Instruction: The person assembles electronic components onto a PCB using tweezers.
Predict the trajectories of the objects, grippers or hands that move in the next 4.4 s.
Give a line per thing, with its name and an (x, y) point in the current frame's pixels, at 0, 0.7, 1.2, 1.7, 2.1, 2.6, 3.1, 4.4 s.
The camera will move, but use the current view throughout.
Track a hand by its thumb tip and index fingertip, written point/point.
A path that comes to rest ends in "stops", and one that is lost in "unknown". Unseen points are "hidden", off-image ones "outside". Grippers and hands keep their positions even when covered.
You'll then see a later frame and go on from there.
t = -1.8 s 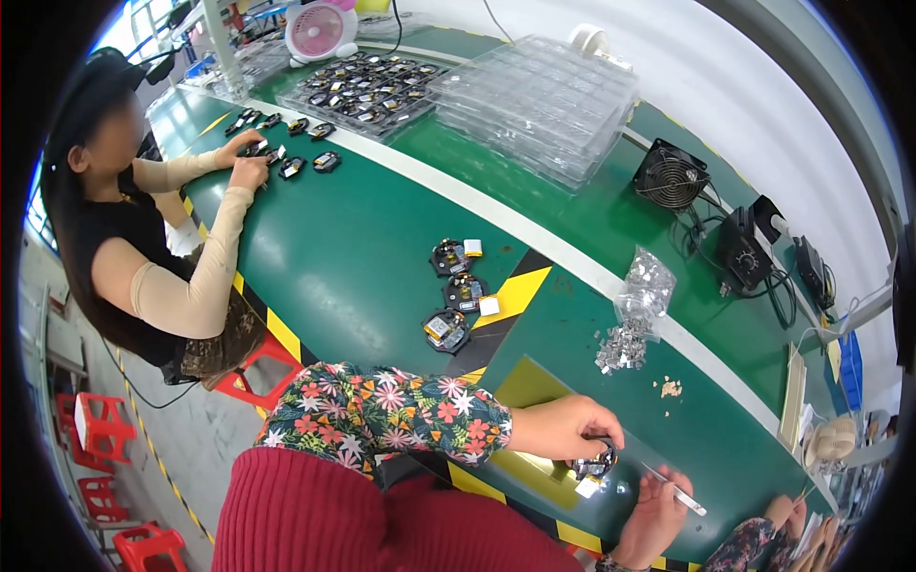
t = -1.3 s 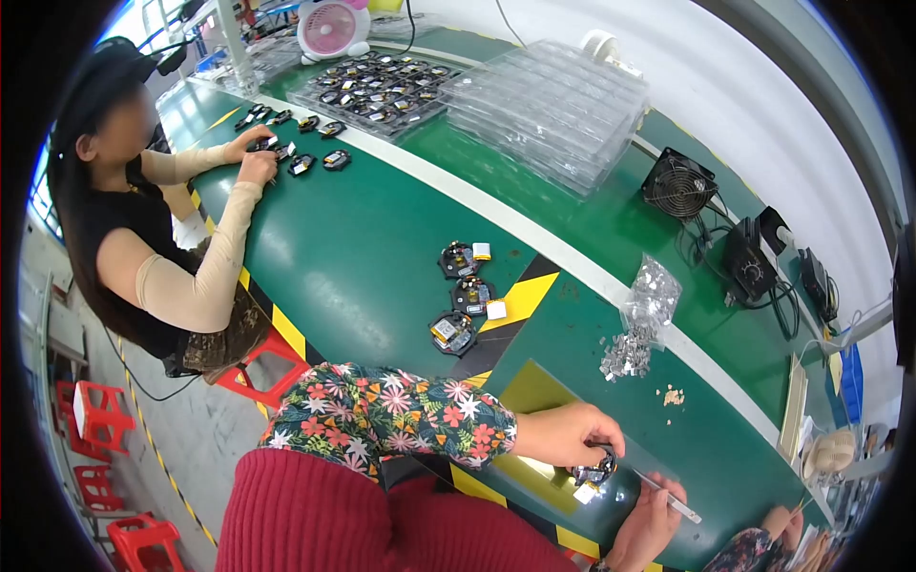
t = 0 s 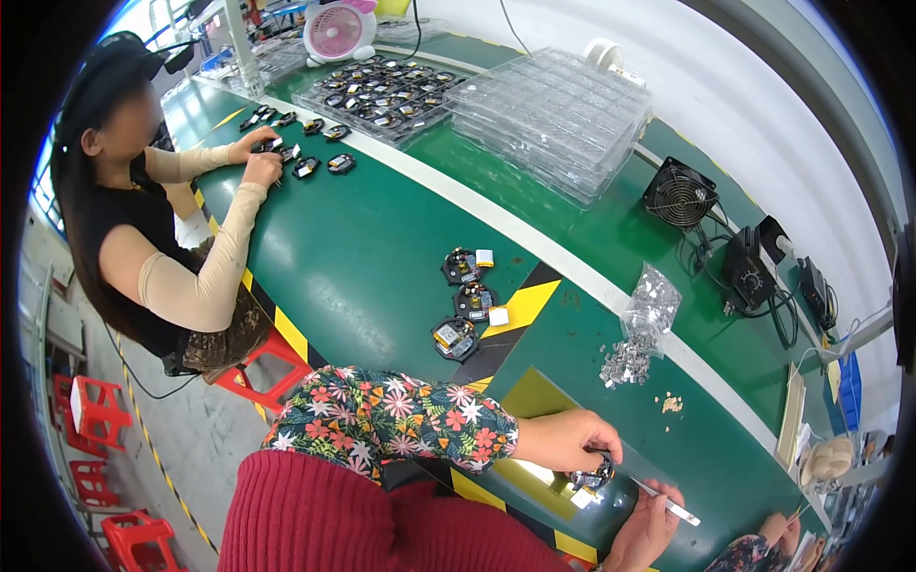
metal tweezers: (666, 500) (664, 501) (684, 502) (647, 418) (621, 426) (633, 427) (628, 427) (621, 432)
round black PCB assembly with battery: (593, 469) (593, 469) (606, 460) (597, 411) (585, 441) (588, 448) stops
left hand: (607, 467)/(619, 465) (608, 465)/(619, 463) (617, 458)/(631, 453) (585, 383)/(601, 352) (367, 196)/(356, 177) (368, 188)/(356, 171) (382, 167)/(382, 146) (413, 145)/(401, 128)
right hand: (671, 499)/(669, 487) (668, 499)/(665, 489) (690, 497)/(681, 488) (614, 426)/(621, 403) (594, 441)/(595, 420) (596, 449)/(596, 429) (600, 441)/(596, 426) (596, 444)/(589, 431)

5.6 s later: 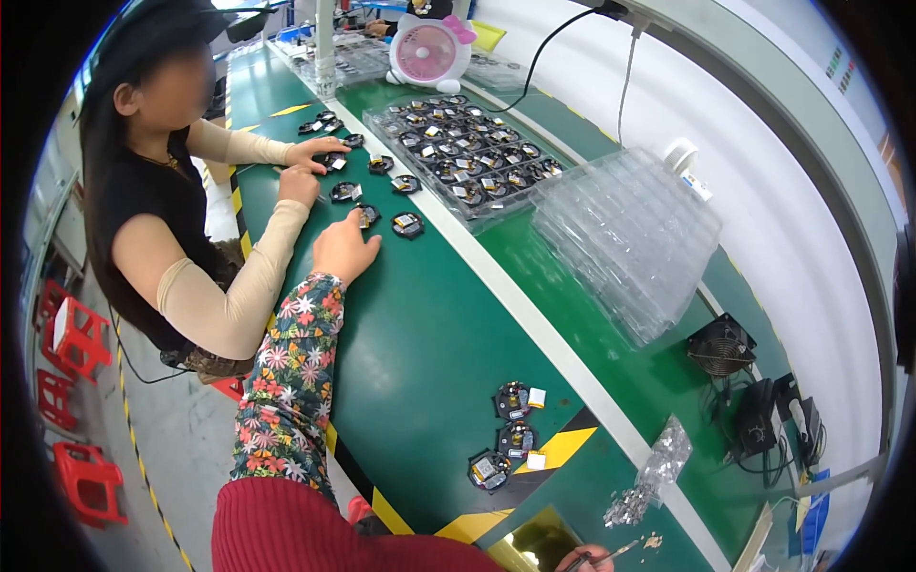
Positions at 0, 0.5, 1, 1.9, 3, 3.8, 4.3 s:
metal tweezers: (614, 555) (610, 556) (620, 550) (622, 550) outside outside outside
round black PCB assembly with battery: (577, 563) (573, 565) (582, 546) (576, 535) (587, 543) (584, 539) (580, 541)
left hand: (383, 239)/(366, 215) (431, 256)/(422, 254) (589, 561)/(608, 540) (590, 535)/(601, 522) (593, 545)/(614, 531) (593, 539)/(609, 530) (595, 536)/(602, 537)
right hand: (586, 563)/(584, 548) (585, 563)/(582, 548) (595, 551)/(597, 539) (602, 549)/(606, 540) outside/(639, 565) outside/(645, 562) outside/(651, 562)

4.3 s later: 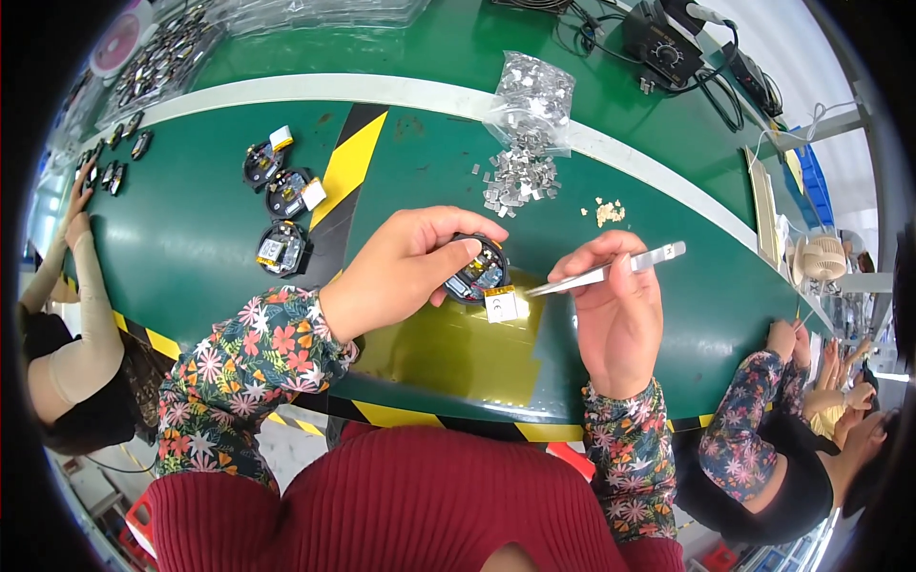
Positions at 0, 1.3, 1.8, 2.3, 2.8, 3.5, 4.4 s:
metal tweezers: (607, 270) (550, 253) (563, 248) (557, 256) (600, 269) (656, 320) (579, 293)
round black PCB assembly with battery: (475, 269) (484, 274) (471, 248) (478, 245) (468, 255) (482, 257) (504, 277)
left hand: (487, 249)/(508, 246) (498, 274)/(515, 242) (484, 246)/(503, 210) (484, 241)/(491, 211) (485, 250)/(502, 220) (501, 262)/(507, 239) (523, 278)/(531, 261)
right hand: (633, 257)/(605, 244) (529, 282)/(528, 260) (543, 274)/(530, 250) (530, 289)/(529, 275) (622, 245)/(576, 263) (653, 322)/(649, 305) (589, 275)/(581, 289)

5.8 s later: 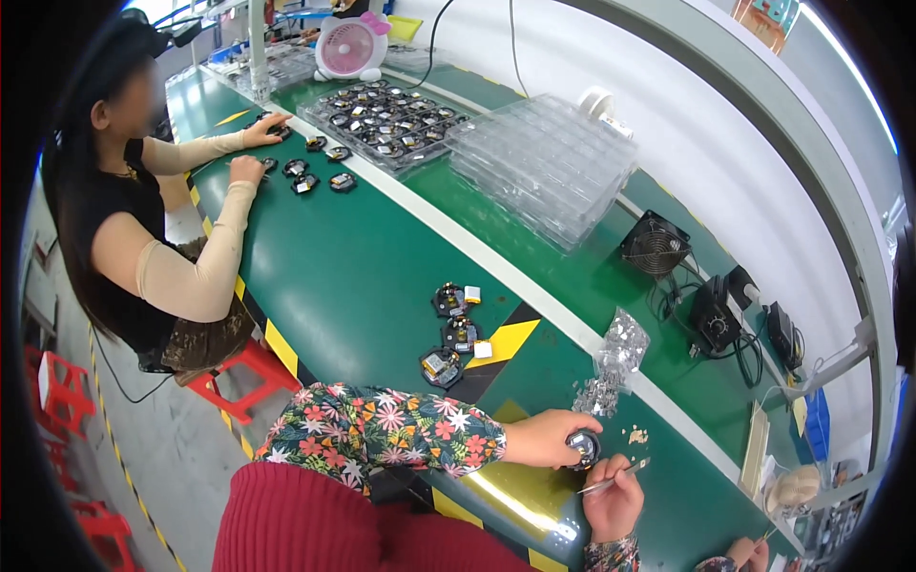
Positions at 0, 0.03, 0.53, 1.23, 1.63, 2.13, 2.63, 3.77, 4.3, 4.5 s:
metal tweezers: (614, 476) (617, 480) (642, 468) (648, 480) (641, 515) (597, 543) (600, 541) (624, 492) (621, 487) (630, 490)
round black PCB assembly with battery: (580, 448) (579, 451) (584, 443) (581, 441) (594, 440) (550, 504) (544, 505) (560, 492) stops
left hand: (582, 459)/(603, 435) (582, 459)/(602, 434) (567, 461)/(593, 435) (570, 462)/(592, 440) (582, 441)/(582, 432) (545, 512)/(552, 507) (537, 513)/(547, 509) (550, 489)/(566, 494) stops
right hand: (631, 471)/(620, 475) (633, 472)/(623, 476) (665, 463)/(648, 466) (647, 475)/(645, 463) (638, 515)/(636, 506) (588, 538)/(590, 529) (588, 532)/(592, 520) (617, 489)/(626, 477) (609, 487)/(617, 472) unknown

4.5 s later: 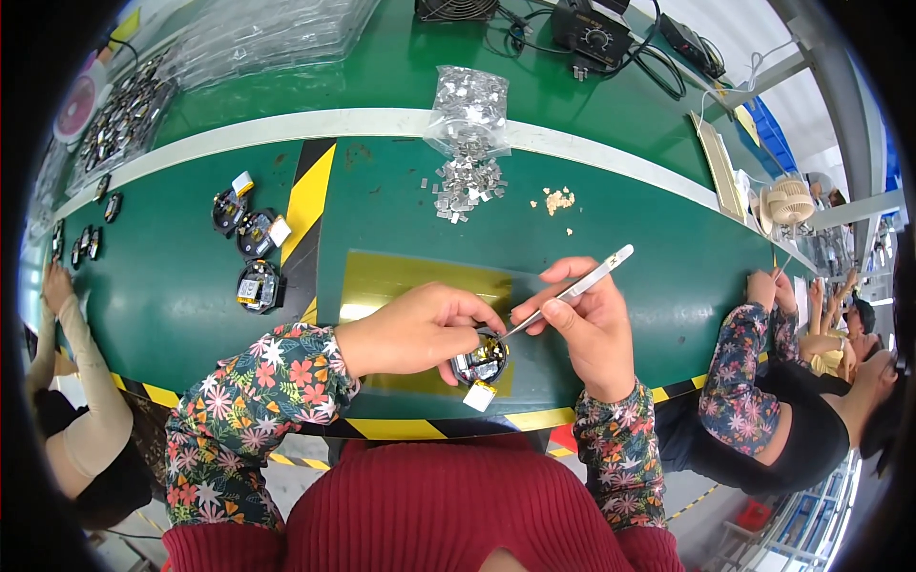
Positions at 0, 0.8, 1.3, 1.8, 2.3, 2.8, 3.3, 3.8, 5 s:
metal tweezers: (584, 292) (644, 296) (510, 328) (506, 328) (609, 295) (694, 264) (532, 251) (514, 269) (493, 285)
round black PCB assembly with battery: (479, 356) (476, 364) (465, 321) (461, 309) (596, 294) (650, 301) (729, 313) (729, 313) hidden
round black PCB assembly with battery: (229, 209) (229, 209) (229, 209) (229, 209) (229, 209) (244, 175) (468, 272) (470, 273) (484, 281)
left hand: (485, 339)/(508, 338) (506, 345)/(511, 337) (487, 299)/(497, 297) (483, 292)/(499, 282) (360, 206)/(368, 157) (251, 180)/(252, 159) (469, 261)/(485, 235) (469, 273)/(483, 230) (476, 287)/(499, 247)

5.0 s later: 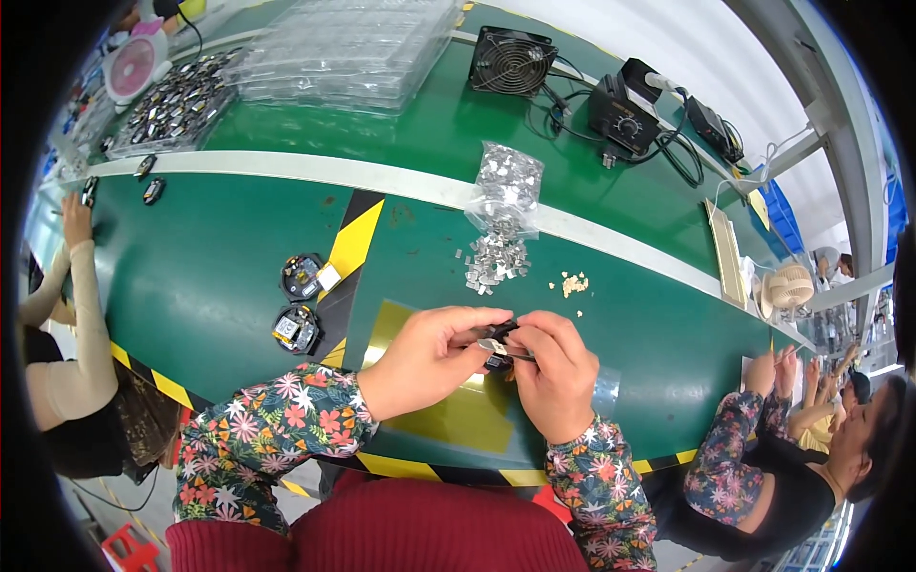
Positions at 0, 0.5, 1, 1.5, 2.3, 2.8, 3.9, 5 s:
metal tweezers: (507, 352) (482, 358) (490, 367) (481, 362) (609, 293) (485, 287) (520, 302) (525, 315)
round black PCB assembly with battery: (499, 347) (484, 352) (484, 366) (477, 369) (482, 376) (481, 388) (475, 341) (481, 339)
left hand: (492, 351)/(517, 319) (493, 333)/(498, 331) (509, 335)/(501, 342) (494, 333)/(488, 341) (493, 364)/(500, 357) (497, 379)/(505, 373) (486, 332)/(491, 320) (494, 326)/(500, 312)
right hand: (531, 349)/(528, 334) (516, 354)/(511, 340) (518, 363)/(512, 348) (510, 360)/(503, 350) (585, 302)/(588, 296) (496, 300)/(495, 285) (501, 321)/(503, 314) (507, 321)/(511, 319)

